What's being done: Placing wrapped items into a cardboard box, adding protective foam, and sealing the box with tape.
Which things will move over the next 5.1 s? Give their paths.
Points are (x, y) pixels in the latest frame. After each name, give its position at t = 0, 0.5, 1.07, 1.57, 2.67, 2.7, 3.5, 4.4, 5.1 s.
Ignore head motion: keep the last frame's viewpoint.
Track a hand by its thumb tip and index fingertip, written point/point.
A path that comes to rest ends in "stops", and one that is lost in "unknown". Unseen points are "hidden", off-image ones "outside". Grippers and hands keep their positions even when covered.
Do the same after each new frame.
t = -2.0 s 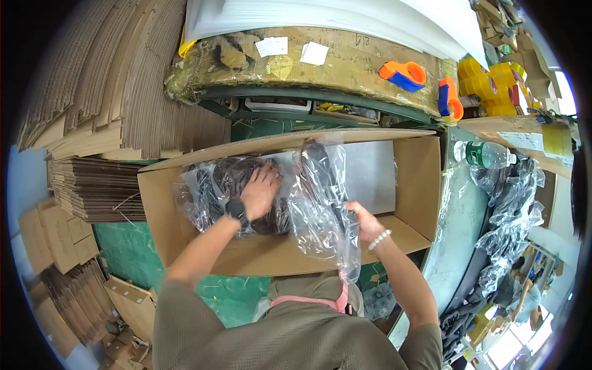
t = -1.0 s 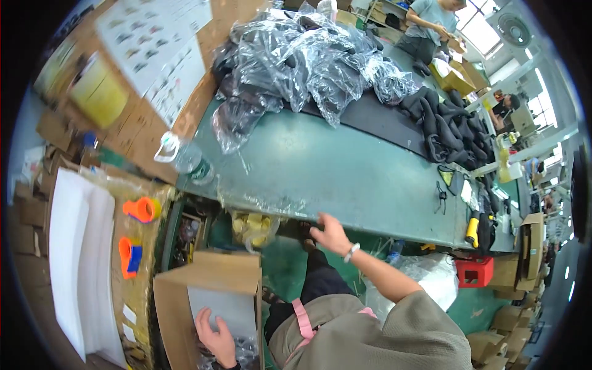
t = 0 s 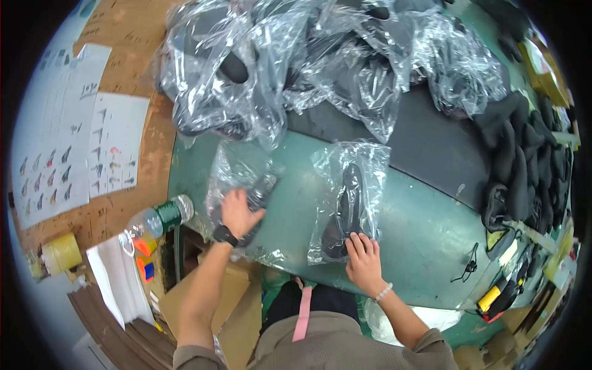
dark saddle in clear plastic bag: (242, 194) (269, 248) (169, 357) (216, 324) stops
dark saddle in clear plastic bag: (350, 203) (336, 216) (351, 232) (184, 355) (221, 296) (221, 297) (212, 311) stops
dark saddle in clear plastic bag: hidden hidden hidden hidden hidden hidden hidden (304, 229) (190, 345)
left hand: (262, 209)/(245, 188) (305, 249)/(292, 229) (191, 347)/(175, 346) (209, 296)/(199, 296) (219, 302)/(217, 299) (219, 303)/(217, 300) (217, 308)/(207, 301) (267, 261)/(268, 252) (188, 348)/(194, 336)
right hand: (352, 258)/(350, 238) (346, 193)/(362, 181) (350, 203)/(365, 189) (183, 357)/(176, 338) (223, 297)/(216, 286) (223, 298)/(217, 287) (200, 321)/(194, 311) (299, 263)/(306, 259) (207, 359)/(184, 349)

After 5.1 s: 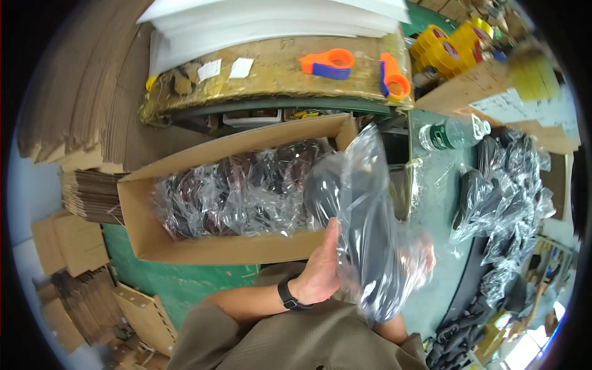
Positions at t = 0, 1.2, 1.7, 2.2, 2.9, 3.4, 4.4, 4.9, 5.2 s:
dark saddle in clear plastic bag: (268, 188) (268, 188) (268, 188) (268, 188) (250, 185) (248, 187) (229, 188) stops
dark saddle in clear plastic bag: (363, 227) (304, 183) (304, 182) (304, 180) (298, 177) (298, 177) (297, 180) (304, 180) (305, 180)
left hand: (332, 218)/(366, 219) (300, 184)/(282, 175) (294, 204)/(283, 180) (291, 202)/(281, 181) (202, 189)/(184, 185) (198, 191)/(187, 195) (292, 184)/(280, 162) (302, 168)/(281, 155) (303, 169)/(285, 157)
right hand: (356, 266)/(394, 237) (319, 177)/(342, 160) (324, 195)/(341, 173) (315, 186)/(332, 164) (241, 195)/(253, 175) (248, 187)/(253, 176) (314, 173)/(330, 162) (319, 176)/(335, 156) (318, 190)/(339, 169)

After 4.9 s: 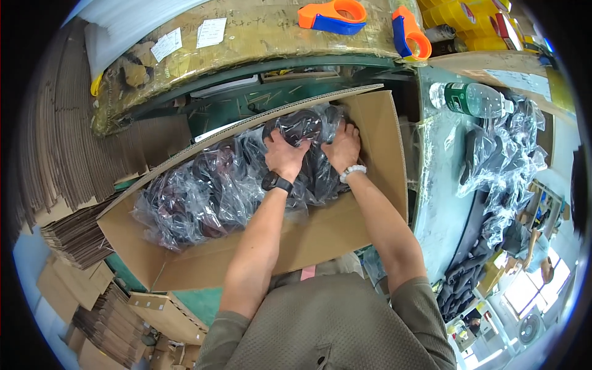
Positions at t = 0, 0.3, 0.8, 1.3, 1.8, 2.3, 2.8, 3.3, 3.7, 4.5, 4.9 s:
long cardboard box: (261, 192) (261, 192) (261, 192) (262, 196) (263, 192) (262, 185) (258, 180) (257, 187) (251, 191) (245, 187) (250, 183)
orange and blue tape dispenser: (333, 18) (333, 18) (333, 18) (333, 18) (333, 18) (333, 18) (333, 18) (342, 16) (309, 67) (210, 123) (237, 158)
left hand: (308, 142)/(279, 129) (308, 142)/(283, 131) (290, 162)/(273, 145) (165, 234)/(151, 226) (191, 267)/(179, 238) (177, 185)/(169, 157) (228, 213)/(214, 186) (224, 221)/(205, 189) (220, 218)/(207, 207) (225, 204)/(217, 186) (224, 202)/(215, 186)
right hand: (325, 145)/(340, 120) (327, 162)/(346, 134) (334, 160)/(346, 136) (321, 156)/(332, 129) (326, 154)/(333, 133) (295, 228)/(276, 205) (285, 232)/(276, 209) (351, 33)/(356, 9) (320, 93)/(330, 78) (201, 117)/(218, 106) (220, 152)/(236, 143)

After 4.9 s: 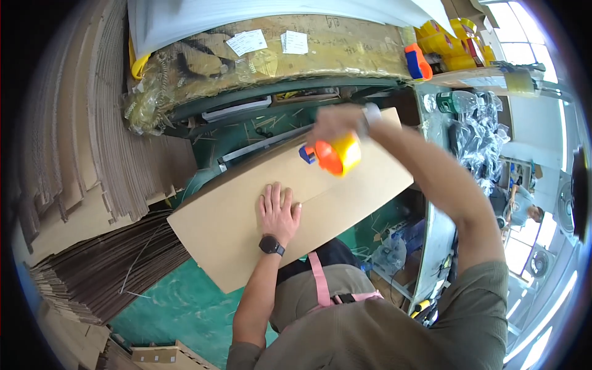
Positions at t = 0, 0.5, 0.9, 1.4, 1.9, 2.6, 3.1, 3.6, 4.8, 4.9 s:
orange and blue tape dispenser: (331, 154) (343, 243) (345, 250) (263, 266) (220, 255) (380, 168) (408, 137) (384, 61) (370, 42) (370, 42)
small white sticker label: hidden hidden hidden hidden hidden hidden hidden (311, 39) (379, 104) (389, 129)
left hand: (295, 208)/(284, 192) (297, 207)/(285, 191) (293, 233)/(284, 225) (228, 263)/(235, 256) (198, 234)/(197, 238) (281, 195)/(259, 191) (341, 165)/(324, 152) (338, 173)/(320, 162) (356, 121)/(356, 112) (368, 150)/(369, 140)
right hand: (304, 152)/(311, 146) (340, 255)/(343, 239) (358, 260)/(348, 243) (292, 266)/(265, 264) (235, 258)/(215, 248) (390, 174)/(373, 163) (416, 146)/(405, 136) (392, 77)/(394, 55) (390, 130)/(384, 130) (388, 140)/(381, 142)

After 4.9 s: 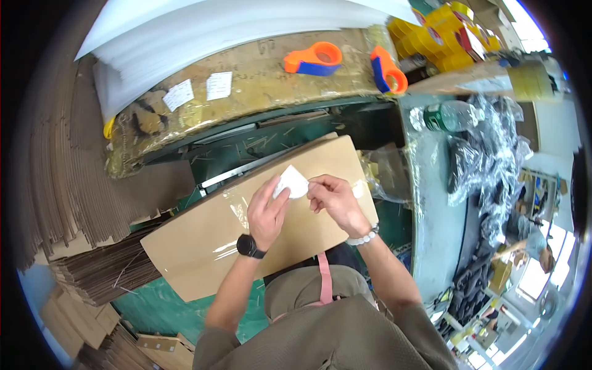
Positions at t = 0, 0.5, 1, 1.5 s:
small white sticker label: (291, 182) (358, 216) (398, 213) (402, 213)
left hand: (288, 199)/(287, 189) (335, 225)/(334, 221) (371, 219)/(369, 216) (374, 218)/(372, 218)
right hand: (311, 187)/(308, 188) (343, 224)/(338, 225) (372, 220)/(370, 220) (379, 221)/(374, 224)

